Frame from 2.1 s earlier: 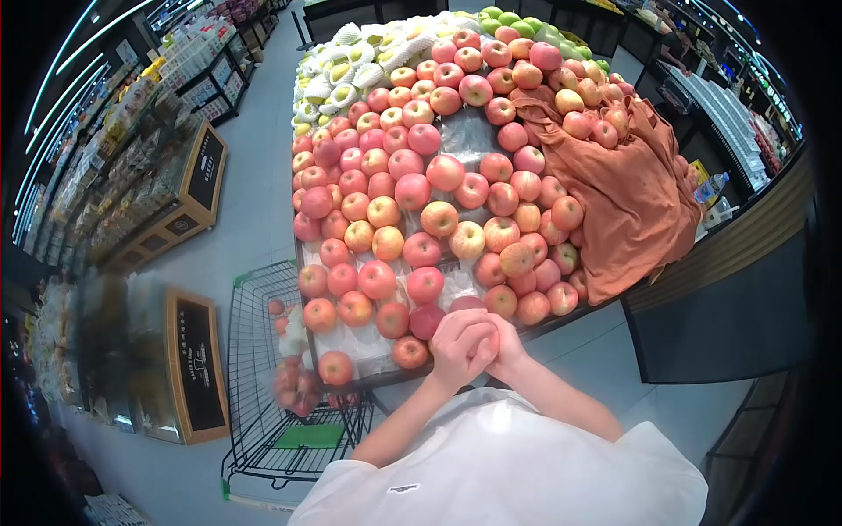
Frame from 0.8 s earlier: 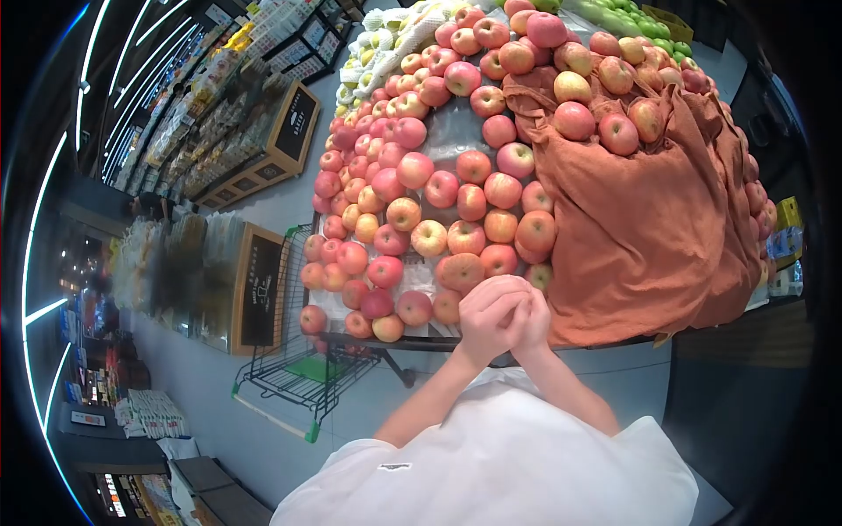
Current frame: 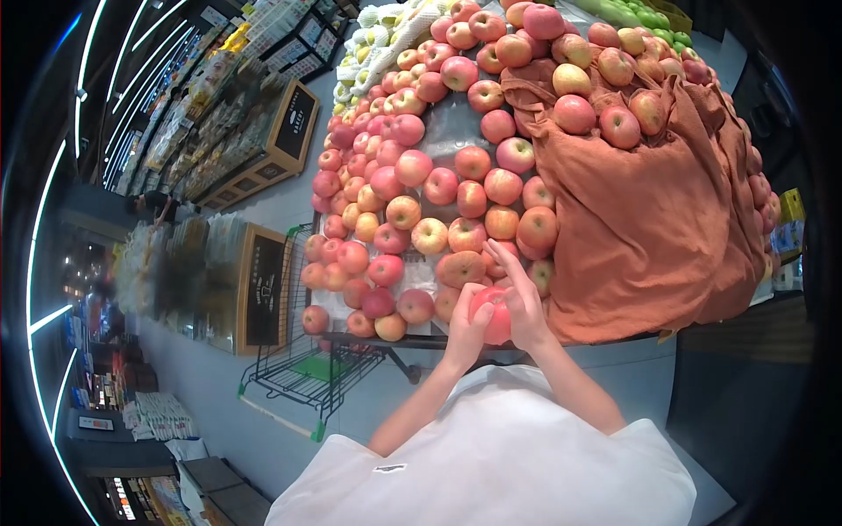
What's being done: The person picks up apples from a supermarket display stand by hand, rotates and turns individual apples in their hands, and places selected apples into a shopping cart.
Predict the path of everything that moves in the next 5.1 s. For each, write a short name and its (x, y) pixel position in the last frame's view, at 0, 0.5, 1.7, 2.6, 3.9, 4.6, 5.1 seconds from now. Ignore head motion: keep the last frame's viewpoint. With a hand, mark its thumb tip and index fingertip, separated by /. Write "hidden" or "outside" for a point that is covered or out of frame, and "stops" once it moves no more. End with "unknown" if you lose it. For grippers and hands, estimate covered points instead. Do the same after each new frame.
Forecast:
red apple: (491, 314) (479, 282) (368, 215) (377, 263) (420, 242) (501, 269) (511, 305)
left hand: (490, 306)/(489, 295) (451, 261)/(486, 256) (330, 209)/(363, 196) (347, 243)/(379, 239) (394, 232)/(420, 229) (505, 294)/(509, 250) (508, 343)/(500, 272)
right hand: (509, 282)/(493, 244) (548, 258)/(534, 261) (417, 246)/(415, 230) (379, 247)/(371, 231) (529, 299)/(513, 297) (510, 291)/(505, 252) (515, 346)/(511, 270)

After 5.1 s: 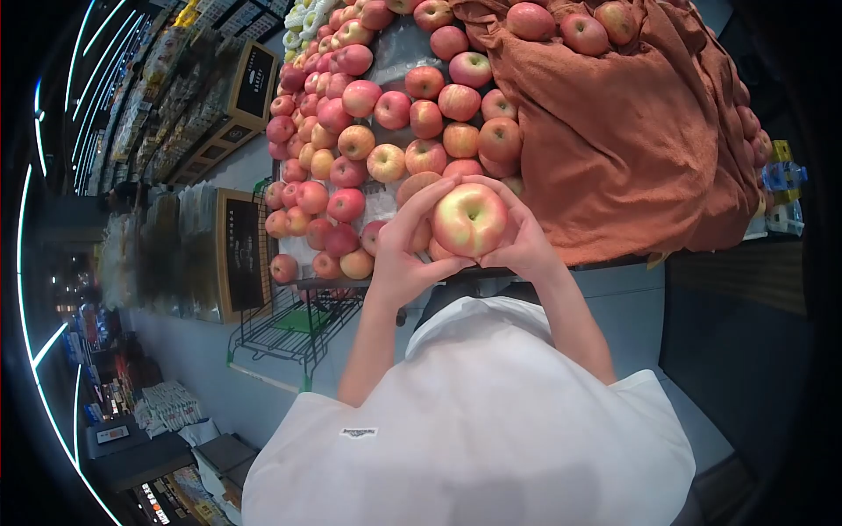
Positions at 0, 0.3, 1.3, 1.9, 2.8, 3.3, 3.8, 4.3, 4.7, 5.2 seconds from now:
red apple: (470, 220) (431, 219) (407, 225) (383, 54) (400, 55) stops
left hand: (470, 262)/(450, 180) (385, 226)/(414, 184) (366, 221)/(409, 202) (403, 59)/(371, 43) (372, 101)/(375, 98) (282, 240)/(291, 250) (259, 232)/(273, 213) (273, 231)/(277, 237) (280, 234)/(286, 239) (293, 231)/(298, 238)
right hand: (477, 265)/(466, 179) (492, 241)/(480, 211) (539, 206)/(514, 186) (611, 259)/(607, 247) (610, 209)/(601, 233) (509, 185)/(499, 199) (327, 246)/(321, 232) (210, 384)/(183, 379) (205, 392)/(181, 389) (193, 406)/(176, 409)

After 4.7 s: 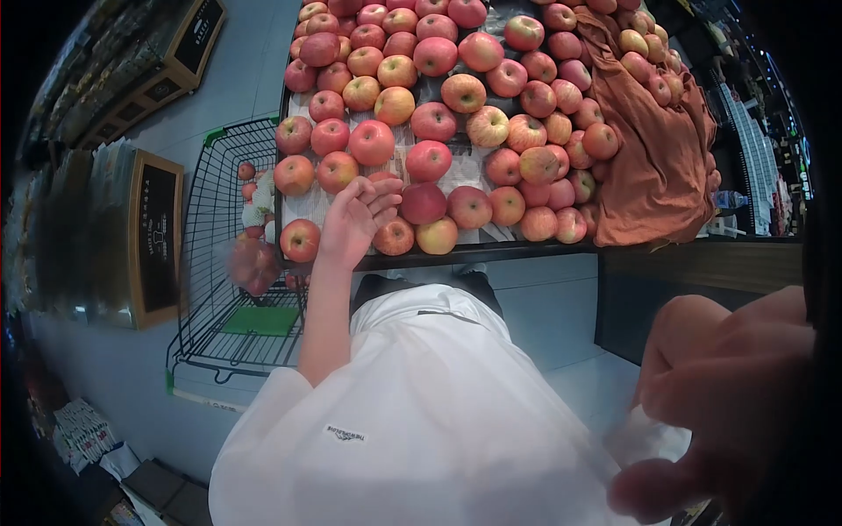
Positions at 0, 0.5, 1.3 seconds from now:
left hand: (351, 181)/(368, 189) (373, 181)/(385, 191) (390, 157)/(373, 116)
right hand: (608, 458)/(635, 479) (616, 495)/(659, 503) (546, 237)/(556, 225)

